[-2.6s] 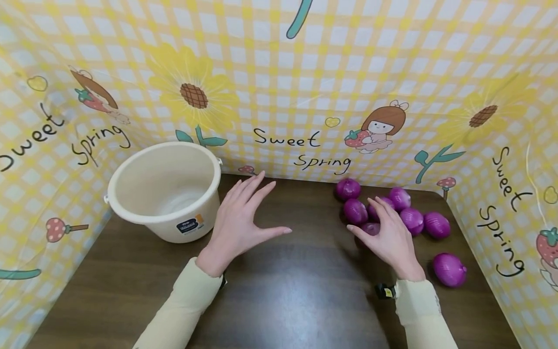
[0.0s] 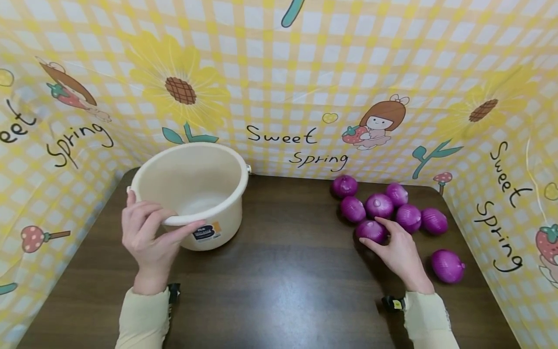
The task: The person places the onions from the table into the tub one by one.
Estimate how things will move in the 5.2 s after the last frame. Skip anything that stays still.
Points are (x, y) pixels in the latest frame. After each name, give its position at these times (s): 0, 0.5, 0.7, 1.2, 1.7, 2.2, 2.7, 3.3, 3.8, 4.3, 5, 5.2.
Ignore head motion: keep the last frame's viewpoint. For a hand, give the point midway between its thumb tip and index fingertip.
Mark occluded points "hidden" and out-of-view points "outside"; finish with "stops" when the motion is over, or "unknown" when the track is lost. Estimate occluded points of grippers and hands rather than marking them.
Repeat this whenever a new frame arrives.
cream plastic tub: (191, 195) (233, 198) (248, 201) (277, 215) (291, 232) (289, 239) stops
purple onion: (371, 233) (371, 233) (371, 233) (371, 233) (371, 233) (371, 233) (370, 232) (375, 229) (380, 223) (381, 217) (383, 207) (381, 205)
left hand: (181, 219) (215, 225) (230, 231) (250, 249) (250, 271) (245, 279) (242, 275) stops
right hand: (357, 227) (358, 227) (358, 227) (358, 227) (358, 226) (358, 227) (358, 226) (363, 224) (368, 220) (369, 214) (374, 206) (372, 204)

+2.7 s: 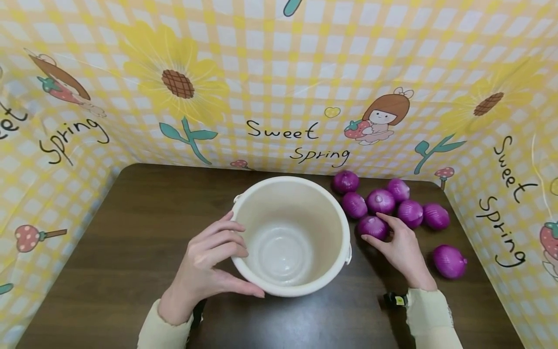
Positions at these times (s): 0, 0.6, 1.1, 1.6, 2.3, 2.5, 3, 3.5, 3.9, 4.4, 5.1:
purple onion: (372, 229) (378, 226) (383, 220) (385, 214) (388, 204) (386, 203) (384, 199) (379, 199) (364, 204) (345, 210) (321, 220)
right hand: (360, 223) (365, 220) (370, 216) (372, 211) (378, 203) (376, 202) (375, 197) (370, 197) (355, 203) (335, 210) (313, 221)

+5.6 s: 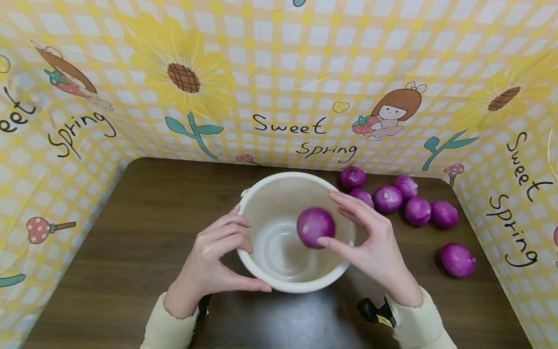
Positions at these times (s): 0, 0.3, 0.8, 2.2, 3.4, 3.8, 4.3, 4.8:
purple onion: (316, 228) (281, 255) stops
right hand: (316, 220) (317, 220) (326, 217) (396, 197) (447, 198) (450, 202) (447, 211) (443, 221)

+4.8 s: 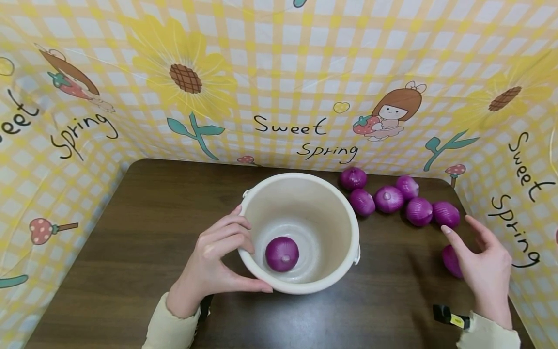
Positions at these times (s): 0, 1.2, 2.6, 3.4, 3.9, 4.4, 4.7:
purple onion: (456, 261) (457, 258) (458, 255) (452, 247) (441, 242) (431, 236) (425, 233)
right hand: (445, 221) (440, 241) (442, 240) (435, 233) (426, 228) (415, 222) (409, 219)

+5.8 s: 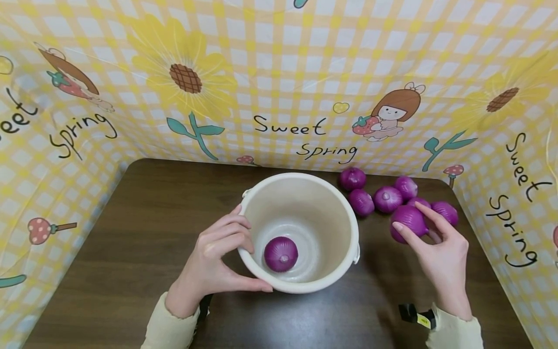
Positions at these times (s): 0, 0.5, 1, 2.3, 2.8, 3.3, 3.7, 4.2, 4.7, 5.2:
purple onion: (408, 224) (402, 218) (392, 212) (371, 199) (351, 199) (329, 198) (321, 199) (315, 206) (304, 237) (304, 237)
right hand: (395, 214) (391, 209) (383, 205) (361, 192) (337, 194) (314, 194) (305, 197) (299, 202) stops

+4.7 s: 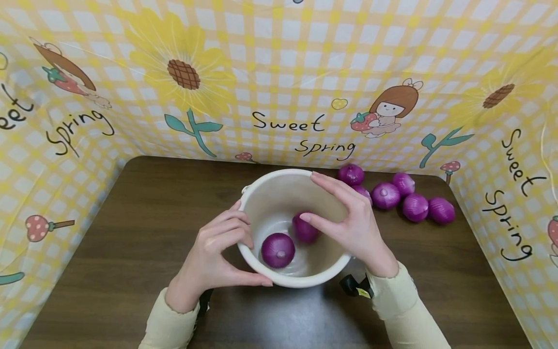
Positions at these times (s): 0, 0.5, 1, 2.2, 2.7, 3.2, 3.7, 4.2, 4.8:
right hand: (299, 197) (302, 197) (311, 197) (343, 192) (355, 192) (370, 192) (373, 193) (364, 191) (354, 189)

